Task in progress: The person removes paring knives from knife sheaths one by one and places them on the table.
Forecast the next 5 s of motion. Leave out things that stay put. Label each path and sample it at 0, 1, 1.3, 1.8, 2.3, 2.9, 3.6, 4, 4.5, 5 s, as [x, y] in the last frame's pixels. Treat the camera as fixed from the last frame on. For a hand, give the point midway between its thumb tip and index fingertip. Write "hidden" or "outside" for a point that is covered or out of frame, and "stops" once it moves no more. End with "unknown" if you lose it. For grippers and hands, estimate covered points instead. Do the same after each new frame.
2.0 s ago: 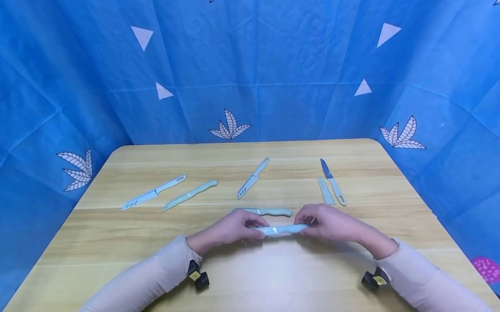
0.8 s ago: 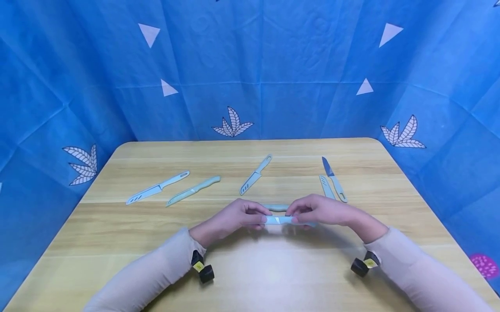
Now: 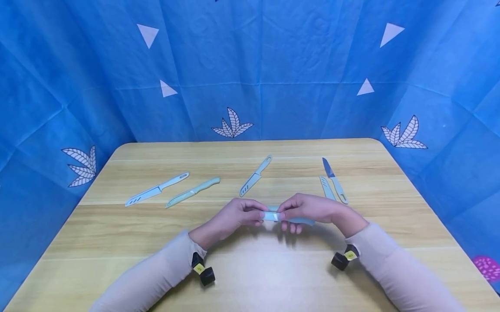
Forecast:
left hand: [263, 215] [257, 204] [255, 203] [253, 203] stops

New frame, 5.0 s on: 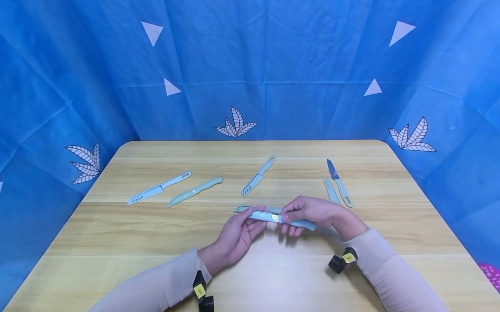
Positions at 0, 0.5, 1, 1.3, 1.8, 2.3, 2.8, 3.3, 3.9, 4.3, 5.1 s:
blue-handled paring knife: [284, 219] [285, 218] [287, 218] [288, 218] [290, 217] [291, 216] [295, 217] [298, 215] [303, 213] [304, 210] [305, 200]
light blue knife sheath: [259, 215] [260, 215] [259, 215] [259, 214] [259, 214] [259, 213] [259, 212] [256, 210] [256, 207] [257, 206] [263, 200]
left hand: [255, 208] [255, 207] [254, 207] [254, 207] [253, 206] [253, 206] [252, 205] [250, 203] [248, 200] [248, 198] [254, 193]
right hand: [278, 224] [280, 223] [282, 223] [283, 222] [284, 222] [287, 222] [291, 222] [294, 220] [298, 217] [300, 214] [300, 201]

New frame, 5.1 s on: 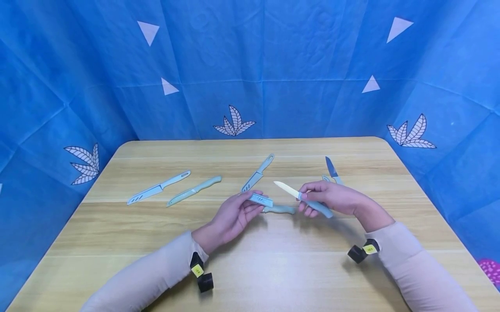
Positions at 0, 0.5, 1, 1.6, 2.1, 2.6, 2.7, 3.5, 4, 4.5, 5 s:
blue-handled paring knife: [303, 198] [305, 191] [306, 184] [307, 177] [310, 174] [311, 174] [311, 173] [312, 174] [313, 178] [314, 181] [314, 182]
light blue knife sheath: [261, 199] [266, 194] [271, 189] [279, 184] [287, 183] [291, 181] [292, 181] [297, 181] [301, 187] [304, 188] [307, 190]
left hand: [252, 192] [260, 185] [266, 180] [273, 175] [284, 174] [289, 174] [289, 174] [295, 175] [300, 180] [303, 183] [305, 184]
right hand: [298, 200] [299, 192] [301, 186] [302, 177] [305, 173] [307, 173] [308, 173] [309, 174] [310, 177] stops

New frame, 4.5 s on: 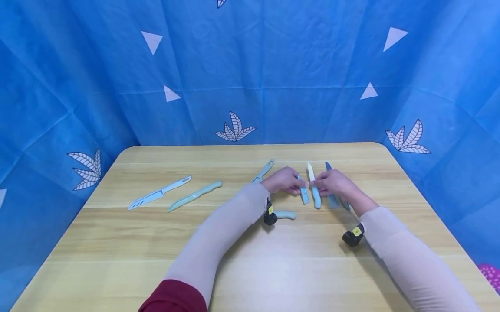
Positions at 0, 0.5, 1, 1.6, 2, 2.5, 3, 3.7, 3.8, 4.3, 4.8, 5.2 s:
left hand: [302, 188] [305, 189] [306, 187] [304, 186] [301, 180] [296, 179] [290, 183] [280, 192] [278, 193] [269, 200] [261, 206] [256, 209]
right hand: [310, 184] [310, 185] [311, 185] [315, 185] [315, 183] [315, 180] [314, 182] [301, 185] [299, 186] [289, 195] [282, 201] [278, 206]

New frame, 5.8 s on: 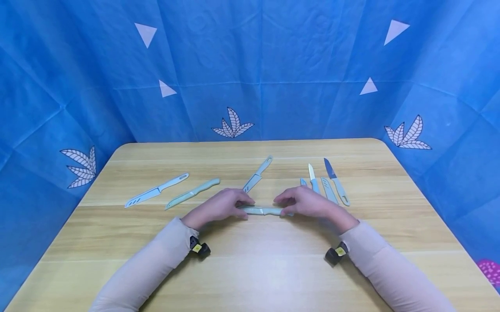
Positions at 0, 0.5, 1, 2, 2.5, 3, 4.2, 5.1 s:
left hand: [249, 211] [248, 213] [249, 209] [245, 206] [245, 207] [248, 210] [250, 204] [252, 201]
right hand: [274, 208] [275, 213] [276, 209] [272, 209] [268, 209] [269, 217] stops

